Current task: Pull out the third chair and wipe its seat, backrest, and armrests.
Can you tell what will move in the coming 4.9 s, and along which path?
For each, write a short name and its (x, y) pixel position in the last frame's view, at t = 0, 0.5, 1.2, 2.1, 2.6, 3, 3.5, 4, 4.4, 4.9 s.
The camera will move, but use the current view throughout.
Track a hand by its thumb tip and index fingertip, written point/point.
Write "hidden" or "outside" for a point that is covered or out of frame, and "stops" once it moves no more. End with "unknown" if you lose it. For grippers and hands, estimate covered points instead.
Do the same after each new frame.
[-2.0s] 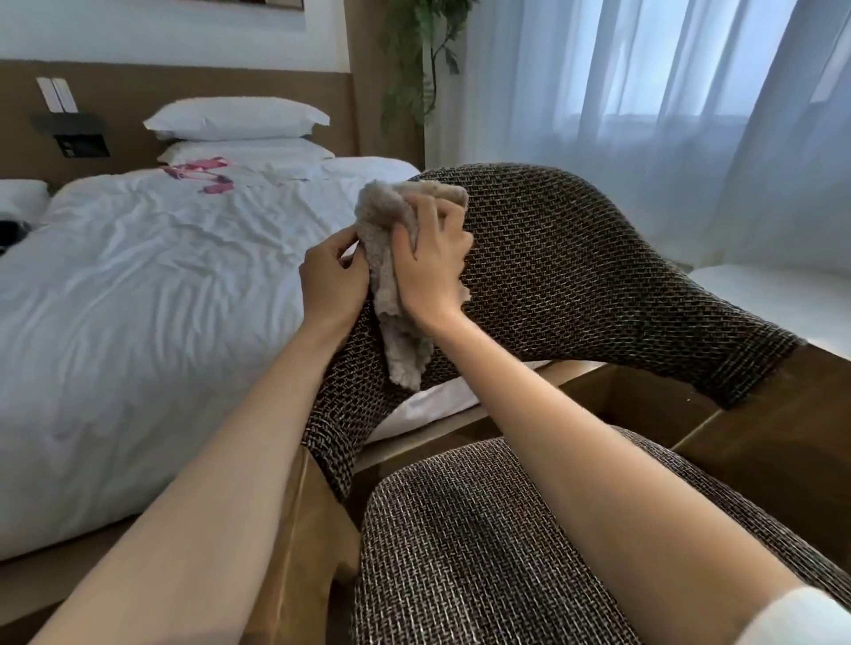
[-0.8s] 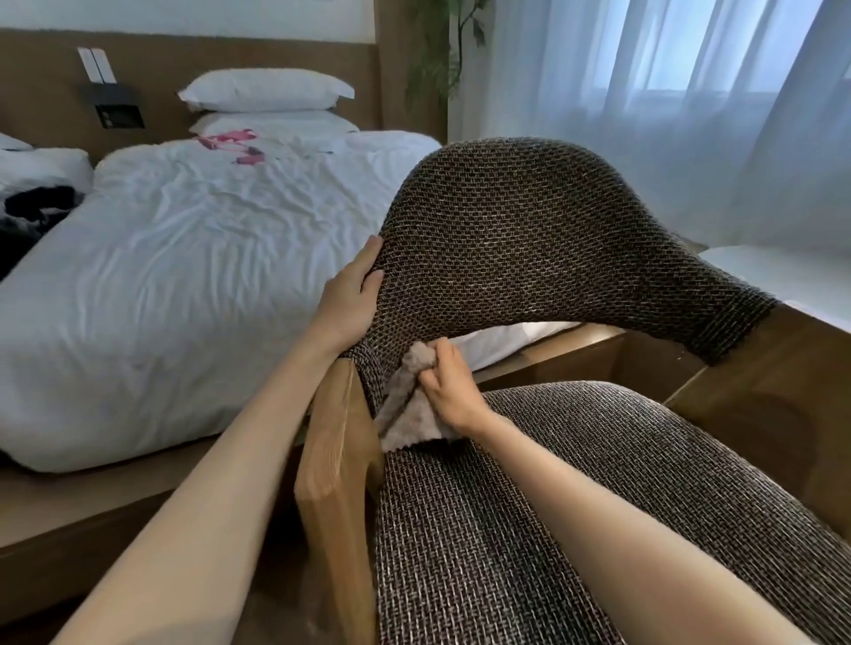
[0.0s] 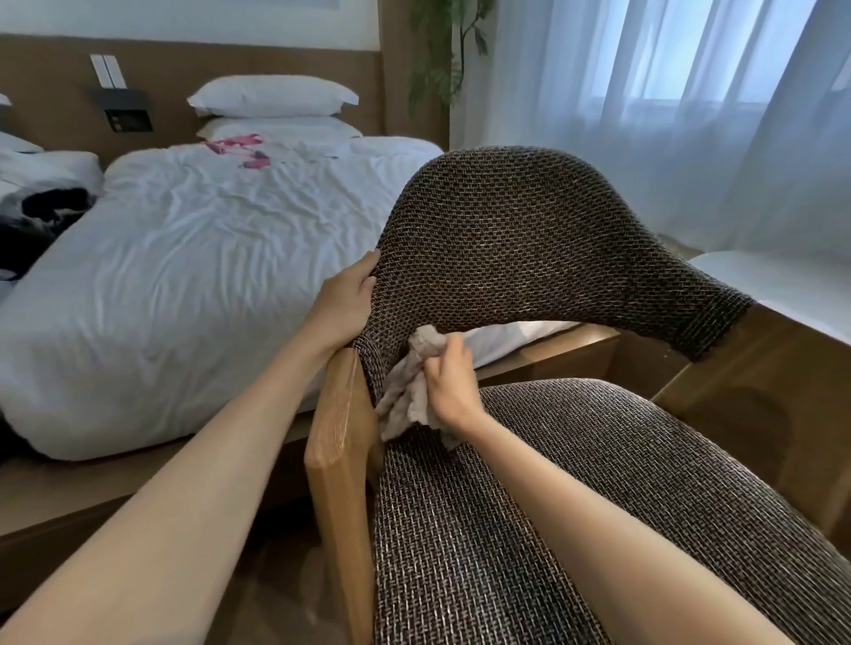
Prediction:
gray fluffy cleaning cloth: (411, 386) (545, 197) (509, 325) (536, 296) (550, 279) (580, 236) (578, 329) (621, 290) (626, 318) (668, 350)
left hand: (372, 275)/(378, 247) (445, 207)/(430, 169) (446, 189)/(436, 154) (447, 200)/(446, 161) stops
right hand: (433, 356)/(436, 351) (562, 170)/(561, 144) (506, 330)/(511, 315) (530, 294)/(535, 279) (541, 282)/(541, 256) (567, 246)/(574, 221) (563, 352)/(562, 324) (615, 291)/(608, 264) (609, 340)/(591, 315) (654, 356)/(636, 336)

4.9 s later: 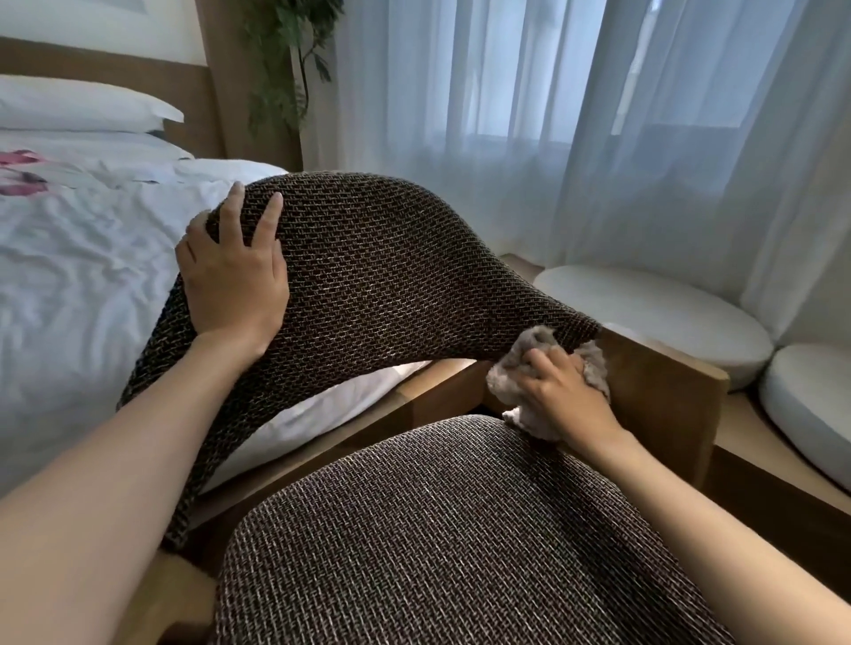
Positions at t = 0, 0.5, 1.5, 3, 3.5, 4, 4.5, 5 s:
gray fluffy cleaning cloth: (535, 378) (392, 423) outside outside (25, 496) outside outside outside
left hand: (271, 239)/(267, 194) (212, 330)/(197, 264) (127, 516)/(133, 448) (41, 581)/(83, 486) outside/(20, 600) outside outside outside
right hand: (524, 387)/(505, 367) (426, 361)/(409, 357) (112, 610)/(116, 562) outside outside/(25, 464) outside outside outside

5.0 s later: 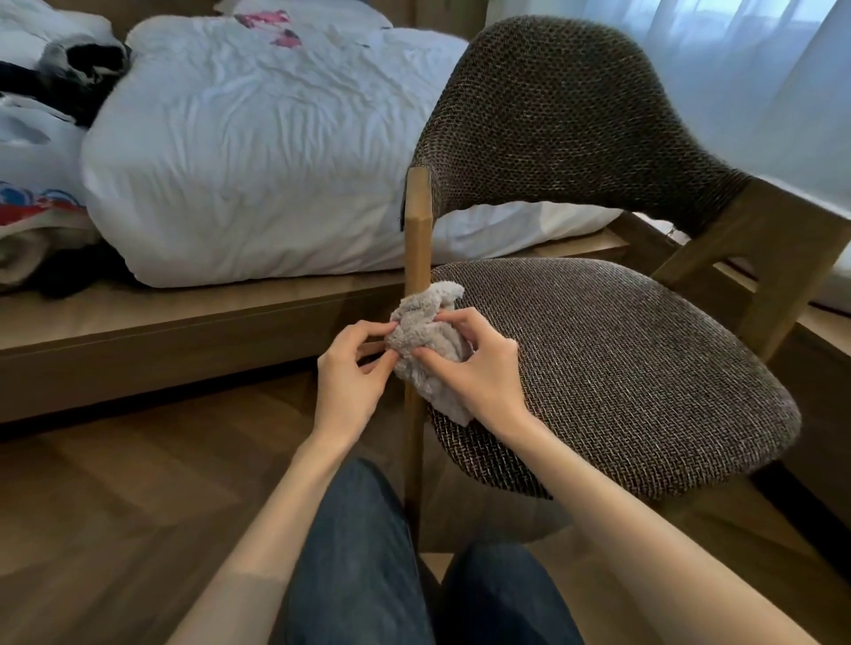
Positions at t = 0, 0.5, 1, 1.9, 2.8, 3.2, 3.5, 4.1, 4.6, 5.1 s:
gray fluffy cleaning cloth: (428, 343) (418, 204) (338, 241) (408, 190) (390, 290) (379, 230) (400, 200) (386, 211) (390, 297) (603, 299)
left hand: (399, 352)/(399, 326) (384, 213)/(353, 158) (290, 235)/(270, 210) (398, 163)/(409, 163) (395, 272)/(418, 279) (387, 216)/(393, 203) (398, 190)/(407, 184) (388, 212)/(400, 212) (401, 313)/(419, 298) (622, 224)/(654, 231)
right hand: (415, 351)/(435, 321) (453, 204)/(439, 158) (377, 217)/(380, 160) (417, 168)/(406, 181) (416, 175)/(415, 176) (413, 173)/(420, 170) (413, 174)/(423, 167) (418, 174)/(429, 164) (440, 195)/(428, 185) (643, 249)/(625, 229)

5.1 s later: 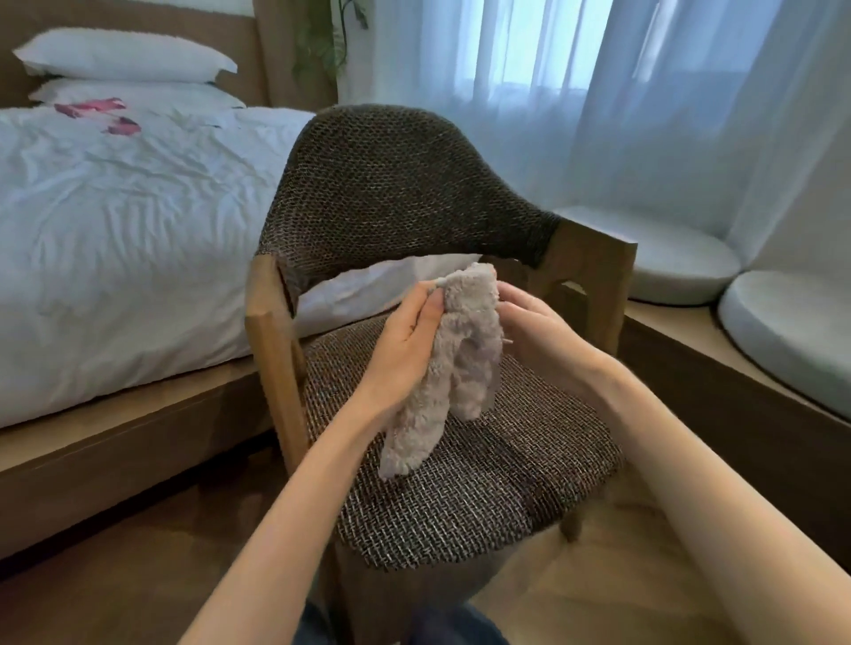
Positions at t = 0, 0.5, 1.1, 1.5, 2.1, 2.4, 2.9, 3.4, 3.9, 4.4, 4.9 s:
gray fluffy cleaning cloth: (449, 356) (645, 242) (543, 266) (530, 280) (555, 247) (587, 251) (618, 336) (601, 263) (602, 309) (607, 244) (545, 357)
left hand: (443, 291)/(470, 292) (512, 293)/(514, 278) (493, 349)/(492, 332) (493, 348)/(492, 331) (491, 346)/(491, 330) (491, 346)/(491, 331) (490, 346)/(490, 331) (489, 346)/(489, 331) (489, 347)/(489, 332) (489, 356)/(487, 337) (444, 399)/(441, 379)
right hand: (473, 303)/(456, 287) (655, 185)/(673, 188) (554, 277)/(528, 254) (536, 296)/(521, 283) (557, 238)/(558, 205) (594, 243)/(616, 225) (601, 345)/(614, 345) (590, 258)/(611, 216) (594, 301)/(615, 303) (612, 242)/(621, 220) (512, 376)/(514, 376)

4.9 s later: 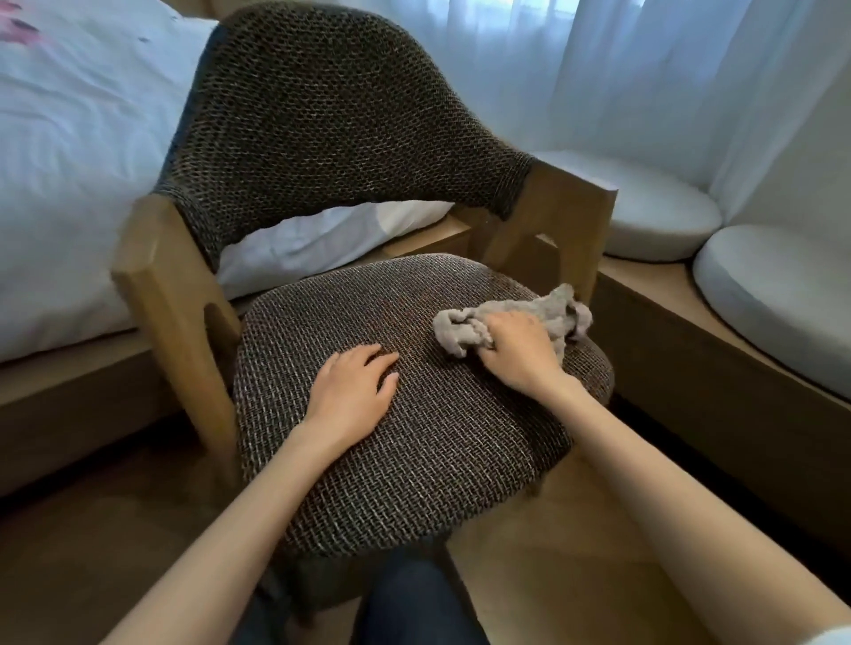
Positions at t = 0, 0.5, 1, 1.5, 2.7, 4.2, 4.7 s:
gray fluffy cleaning cloth: (512, 319) (509, 342) (510, 353) (494, 318) (54, 248) (185, 405) (89, 337)
left hand: (397, 366)/(396, 343) (380, 375)/(375, 352) (375, 394)/(381, 346) (408, 271)/(413, 262) (108, 194)/(177, 207) (160, 338)/(154, 259) (138, 334)/(144, 262)
right hand: (475, 340)/(477, 340) (453, 356)/(476, 344) (479, 376)/(462, 343) (482, 321)/(471, 317) (153, 199)/(187, 201) (163, 425)/(184, 400) (90, 306)/(104, 262)

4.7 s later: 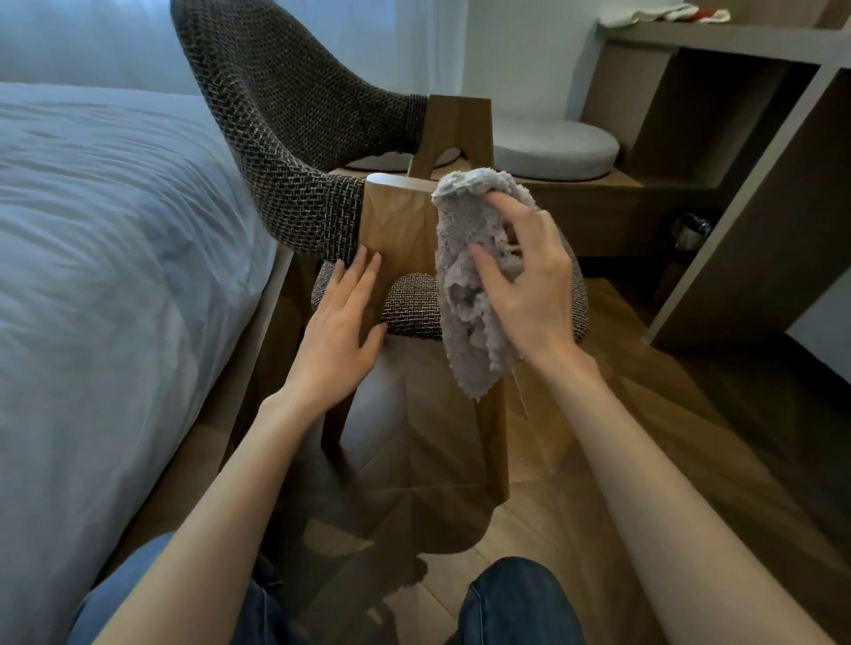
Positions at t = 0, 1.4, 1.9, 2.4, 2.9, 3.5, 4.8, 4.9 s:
gray fluffy cleaning cloth: (473, 273) (476, 420) (472, 454) (476, 452) (444, 263) (367, 259) (365, 306) (368, 311)
left hand: (384, 323)/(375, 248) (401, 356)/(366, 261) (409, 386)/(375, 304) (414, 401)/(397, 324) (381, 349)/(358, 289) (383, 289)/(317, 220) (399, 299)/(341, 264) (397, 305)/(345, 266)
right hand: (474, 243)/(489, 195) (472, 382)/(504, 376) (475, 428)/(515, 418) (476, 433)/(511, 417) (442, 239)/(483, 187) (406, 244)/(378, 198) (423, 223)/(436, 176) (423, 226)/(439, 178)

